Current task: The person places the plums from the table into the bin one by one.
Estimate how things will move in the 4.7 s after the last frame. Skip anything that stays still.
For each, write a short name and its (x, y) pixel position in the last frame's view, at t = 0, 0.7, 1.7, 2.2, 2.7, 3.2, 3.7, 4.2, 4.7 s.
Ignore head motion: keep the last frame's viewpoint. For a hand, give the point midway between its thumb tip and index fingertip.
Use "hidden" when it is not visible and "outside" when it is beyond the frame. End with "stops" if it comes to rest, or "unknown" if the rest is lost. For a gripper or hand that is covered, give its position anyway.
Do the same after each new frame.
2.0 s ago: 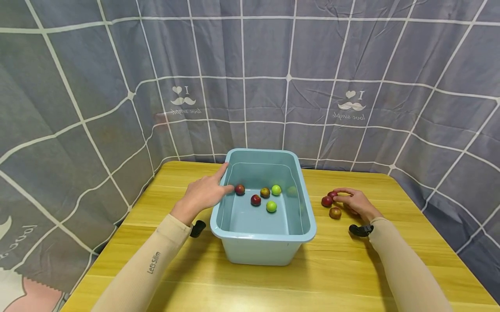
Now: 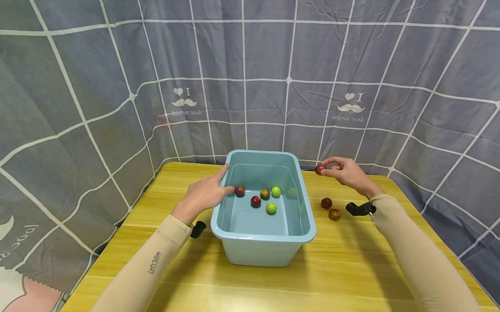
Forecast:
dark red plum: (320, 170) (293, 161) (261, 172) (252, 204) stops
right hand: (319, 169) (293, 165) (261, 176) (254, 181) (269, 176) (290, 176) (306, 179) (319, 182) (328, 188)

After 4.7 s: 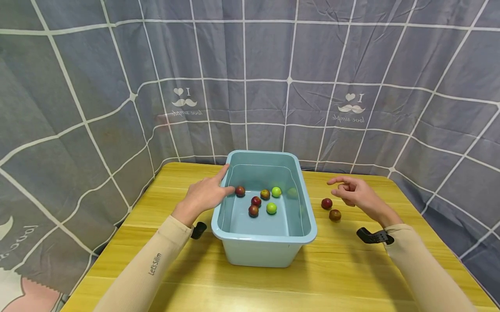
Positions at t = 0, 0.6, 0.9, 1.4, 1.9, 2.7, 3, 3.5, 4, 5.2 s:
yellow-red plum: (334, 215) (334, 215) (334, 215) (334, 215) (334, 214) (334, 214) (335, 210) (330, 196) (322, 183) (288, 165)
right hand: (329, 189) (334, 198) (335, 202) (335, 210) (334, 213) (333, 214) (334, 210) (328, 195) (321, 183) (284, 166)

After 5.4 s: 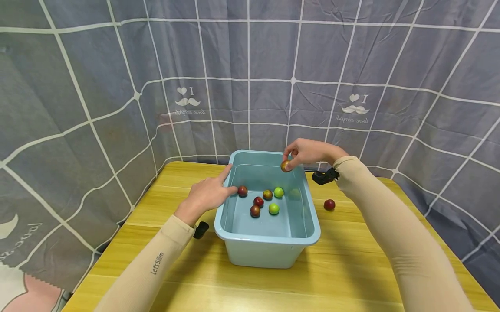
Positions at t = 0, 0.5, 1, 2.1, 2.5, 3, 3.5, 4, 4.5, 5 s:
yellow-red plum: (286, 166) (279, 171) (283, 204) stops
dark red plum: (330, 205) (330, 205) (330, 205) (330, 205) (330, 205) (330, 205) (329, 205) (329, 205) (329, 203) (326, 193)
right hand: (283, 167) (276, 172) (278, 170) (323, 178) (327, 190) (328, 198) (326, 201) (326, 204) (326, 203) (322, 194)

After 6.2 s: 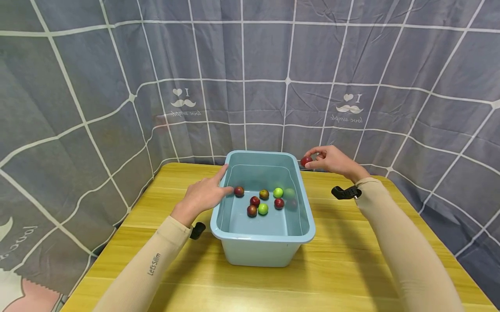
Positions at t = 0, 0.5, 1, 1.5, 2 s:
dark red plum: (306, 161) (291, 159) (277, 162) (272, 166) (269, 202)
right hand: (302, 163) (287, 159) (274, 164) (268, 168) (270, 166)

